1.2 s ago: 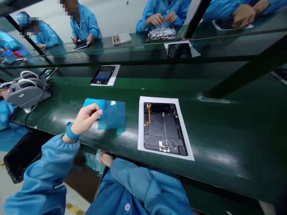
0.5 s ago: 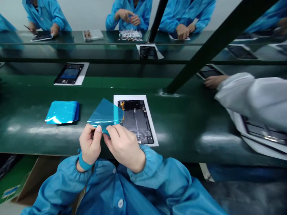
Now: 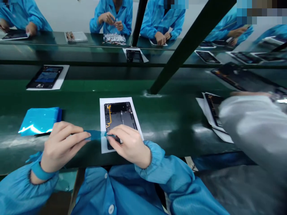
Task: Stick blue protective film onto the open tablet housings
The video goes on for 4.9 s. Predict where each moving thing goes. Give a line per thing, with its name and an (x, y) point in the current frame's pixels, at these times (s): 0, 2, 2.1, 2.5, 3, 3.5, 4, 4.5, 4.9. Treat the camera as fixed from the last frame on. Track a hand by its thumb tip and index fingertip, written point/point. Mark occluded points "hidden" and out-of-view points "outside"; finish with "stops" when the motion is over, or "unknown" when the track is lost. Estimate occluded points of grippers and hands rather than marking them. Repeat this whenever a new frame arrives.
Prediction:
translucent blue protective film: (95, 135) (120, 102) (120, 103) (126, 105) (132, 103) (133, 101) (127, 120) (128, 124) (129, 124)
right hand: (110, 135)/(107, 135) (128, 102)/(131, 105) (129, 103)/(132, 106) (133, 108)/(137, 109) (137, 108)/(141, 111) (137, 107)/(142, 111) (132, 120)/(137, 120) (132, 126)/(136, 124) (133, 126)/(136, 125)

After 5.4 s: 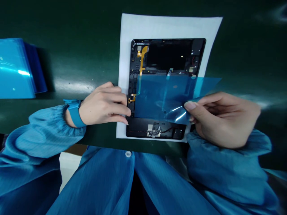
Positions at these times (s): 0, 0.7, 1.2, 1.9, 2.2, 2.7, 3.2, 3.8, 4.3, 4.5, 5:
translucent blue protective film: (170, 98) (168, 98) (165, 98) (162, 97) (162, 97) (161, 97) (165, 95) (158, 95) stops
left hand: (132, 123)/(128, 115) (131, 124)/(127, 115) (130, 123)/(128, 115) (130, 123)/(127, 115) (130, 123)/(127, 115) (131, 123)/(131, 110) (151, 110)/(158, 92) (127, 73)/(131, 66) (128, 79)/(131, 71) (128, 78)/(132, 70) (127, 78)/(131, 67)
right hand: (180, 105)/(190, 104) (179, 104)/(189, 103) (179, 103)/(187, 101) (178, 103)/(185, 102) (178, 103)/(185, 102) (185, 100)/(188, 96) (210, 90)/(197, 99) (146, 125)/(140, 110) (141, 120)/(139, 100) (144, 115)/(148, 92) (160, 105)/(177, 79)

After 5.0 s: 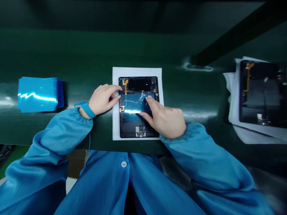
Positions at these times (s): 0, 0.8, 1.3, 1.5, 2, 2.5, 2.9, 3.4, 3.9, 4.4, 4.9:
translucent blue protective film: (139, 107) (139, 107) (141, 106) (144, 101) (118, 73) (108, 21) (97, 10) stops
open black tablet housing on white sheet: (139, 107) (139, 107) (141, 106) (144, 99) (118, 70) (107, 18) (96, 8) stops
translucent blue protective film: hidden hidden hidden hidden hidden hidden hidden hidden (38, 96) (68, 100) (83, 101)
pale translucent film backing liner: hidden hidden hidden hidden hidden hidden hidden hidden hidden (70, 93) (91, 98)
left hand: (119, 97)/(121, 91) (133, 77)/(133, 70) (133, 76)/(133, 76) (134, 67)/(134, 70) (105, 37)/(100, 32) (116, 83)/(115, 82) (113, 83)/(112, 82) (77, 87)/(70, 83) (55, 96)/(49, 100) (62, 103)/(62, 109) (76, 102)/(74, 107)
right hand: (140, 112)/(148, 97) (159, 89)/(159, 83) (160, 89)/(161, 81) (164, 88)/(169, 76) (143, 92)/(143, 94) (128, 35)/(129, 38) (129, 65)/(127, 63) (124, 68)/(127, 69) (129, 70)/(126, 68) (70, 119)/(71, 103) (94, 104)/(99, 103)

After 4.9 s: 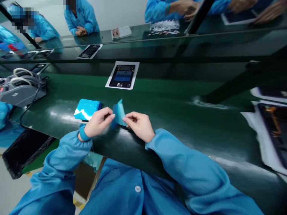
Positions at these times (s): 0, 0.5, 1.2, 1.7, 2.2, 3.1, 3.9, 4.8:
translucent blue protective film: (117, 115) (105, 87) (112, 104) (124, 113) (129, 107) (150, 117) (177, 112) (200, 102)
pale translucent film backing liner: (121, 113) (82, 181) (92, 159) hidden hidden hidden hidden hidden
open black tablet housing on white sheet: (274, 88) (274, 88) (274, 88) (274, 88) (274, 88) (274, 88) (274, 88) (225, 63)
left hand: (113, 114)/(110, 118) (99, 89)/(94, 93) (103, 106)/(101, 109) (118, 119)/(114, 123) (125, 118)/(121, 123) (139, 116)/(146, 101) (176, 88)/(172, 90) (188, 69)/(184, 66)
right hand: (123, 117)/(125, 118) (91, 176)/(98, 175) (91, 167)/(92, 162) (124, 137)/(126, 137) (127, 125)/(127, 127) (163, 116)/(158, 118) (189, 107)/(187, 114) (202, 103)/(198, 109)

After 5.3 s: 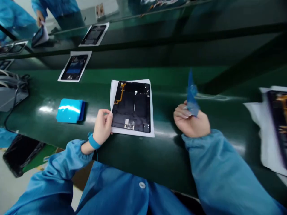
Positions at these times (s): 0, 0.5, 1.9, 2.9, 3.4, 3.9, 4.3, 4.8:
translucent blue protective film: (192, 96) (171, 102) (139, 110) (133, 119) stops
open black tablet housing on white sheet: (132, 106) (127, 119) stops
left hand: (111, 113)/(110, 114) (112, 128)/(109, 124) (113, 116)/(117, 115) (117, 127)/(118, 127) stops
right hand: (185, 103)/(189, 108) (174, 107)/(180, 111) (149, 109)/(156, 111) (145, 120)/(147, 118) stops

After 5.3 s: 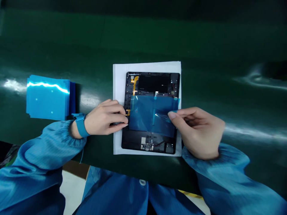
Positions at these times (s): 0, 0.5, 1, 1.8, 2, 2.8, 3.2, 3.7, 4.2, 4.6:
translucent blue protective film: (153, 114) (153, 114) (156, 112) (146, 115) (146, 115) (146, 115) (146, 115) (146, 106) outside outside
open black tablet housing on white sheet: (151, 113) (151, 113) (151, 113) (151, 113) (151, 113) (151, 113) (151, 113) (146, 106) outside outside
left hand: (126, 123)/(127, 123) (128, 123)/(131, 116) (150, 116)/(163, 113) (126, 92)/(135, 80) (125, 92)/(136, 80) (126, 88)/(134, 72) (142, 65)/(137, 59) (135, 44)/(131, 50) (135, 65)/(131, 41) (138, 94)/(137, 82)
right hand: (167, 115)/(172, 114) (172, 110)/(176, 109) (190, 102)/(180, 108) (134, 131)/(132, 112) (137, 133)/(138, 111) (148, 122)/(156, 99) (159, 130)/(158, 115) (169, 119)/(170, 112) (186, 34)/(180, 46) (190, 20)/(193, 22)

